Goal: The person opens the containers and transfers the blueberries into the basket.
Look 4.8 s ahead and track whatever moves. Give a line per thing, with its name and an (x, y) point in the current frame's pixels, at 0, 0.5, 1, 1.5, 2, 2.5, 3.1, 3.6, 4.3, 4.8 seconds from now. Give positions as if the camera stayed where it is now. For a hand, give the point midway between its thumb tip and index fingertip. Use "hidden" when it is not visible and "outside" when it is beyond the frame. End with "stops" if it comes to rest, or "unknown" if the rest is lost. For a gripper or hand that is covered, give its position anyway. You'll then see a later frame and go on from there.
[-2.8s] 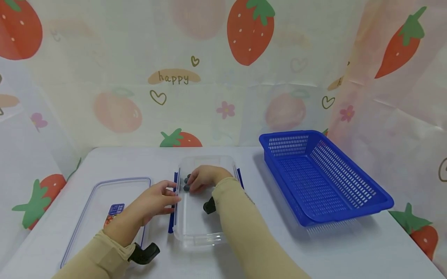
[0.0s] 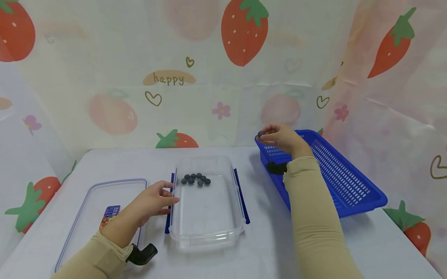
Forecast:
blueberry: (261, 134) (284, 145) (284, 155) (275, 159) stops
right hand: (257, 135) (278, 145) (281, 153) (281, 155) (276, 147) (244, 137) (204, 156) (201, 164) (204, 173) (203, 179)

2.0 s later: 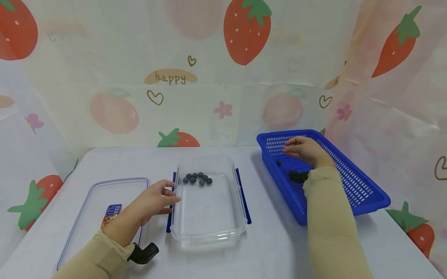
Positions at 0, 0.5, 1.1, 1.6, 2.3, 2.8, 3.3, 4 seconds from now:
blueberry: (209, 181) (209, 181) (209, 181) (209, 181) (209, 181) (205, 185) (200, 182) (199, 187)
right hand: (278, 146) (246, 137) (206, 155) (202, 164) (205, 173) (204, 178) (200, 180) (200, 184)

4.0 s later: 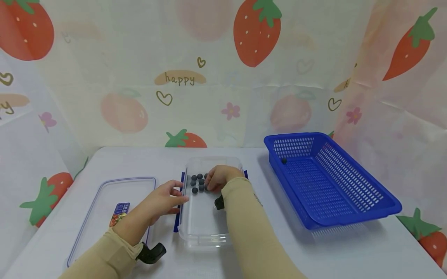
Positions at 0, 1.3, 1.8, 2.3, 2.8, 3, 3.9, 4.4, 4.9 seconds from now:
blueberry: (207, 188) (205, 154) (233, 140) (274, 137) (296, 148) (298, 155) hidden hidden hidden
right hand: (207, 184) (205, 154) (232, 140) (269, 137) (289, 148) (292, 154) (295, 156) (283, 143) (247, 142)

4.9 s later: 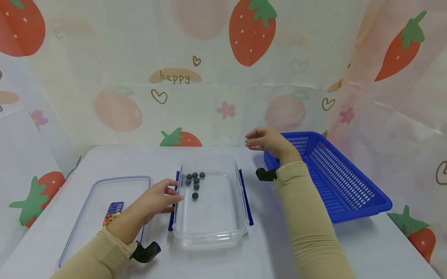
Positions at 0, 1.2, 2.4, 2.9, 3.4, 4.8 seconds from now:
blueberry: (195, 195) (195, 195) (194, 199) (190, 193) (199, 165) (287, 154)
right hand: (243, 141) (194, 181) (194, 194) (190, 188) (200, 164) (281, 152)

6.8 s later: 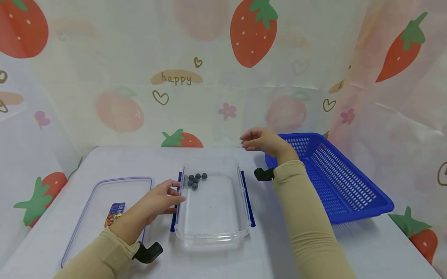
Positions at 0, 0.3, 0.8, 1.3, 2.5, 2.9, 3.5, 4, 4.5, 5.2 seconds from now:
blueberry: (195, 186) (195, 186) (195, 186) (195, 186) (191, 188) (190, 190) (188, 186) (189, 173) (205, 151) (262, 138)
right hand: (238, 143) (217, 149) (198, 162) (195, 171) (193, 185) (191, 188) (190, 182) (191, 171) (205, 152) (258, 140)

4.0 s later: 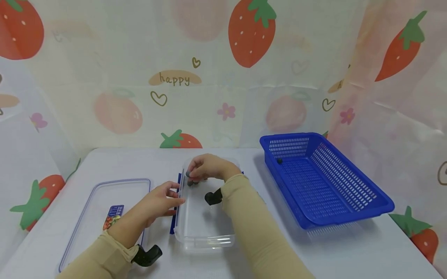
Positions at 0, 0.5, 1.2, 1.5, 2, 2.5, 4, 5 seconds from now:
blueberry: (188, 174) (204, 152) (262, 139) (278, 144) (285, 153) (289, 165) hidden (287, 171)
right hand: (190, 172) (204, 153) (257, 140) (272, 144) (280, 152) (283, 163) (261, 137) (200, 158)

